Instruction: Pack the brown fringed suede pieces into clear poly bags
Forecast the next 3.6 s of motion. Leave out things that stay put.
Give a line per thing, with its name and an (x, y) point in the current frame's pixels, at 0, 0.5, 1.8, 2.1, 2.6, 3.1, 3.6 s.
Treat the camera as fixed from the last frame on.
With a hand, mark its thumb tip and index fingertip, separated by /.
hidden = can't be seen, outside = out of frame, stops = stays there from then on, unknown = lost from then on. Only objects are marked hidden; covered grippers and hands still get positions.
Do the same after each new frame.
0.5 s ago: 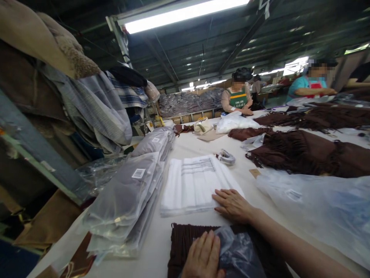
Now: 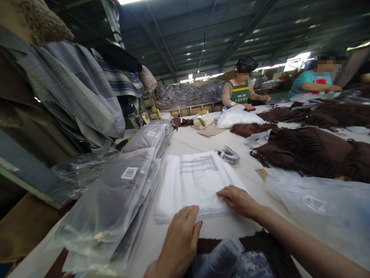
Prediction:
clear poly bag with printed text: (199, 182) (199, 180) (202, 182) (204, 180) (212, 187) (214, 187) (216, 198)
left hand: (196, 221)/(200, 208) (201, 196)/(204, 199) (183, 206)/(188, 205) (185, 197)/(188, 198) unknown
right hand: (224, 198)/(216, 198) (224, 192)/(222, 191) (232, 199)/(229, 205) (246, 200)/(234, 199) (269, 201)/(262, 199) (264, 202)/(265, 202) (278, 227)/(273, 232)

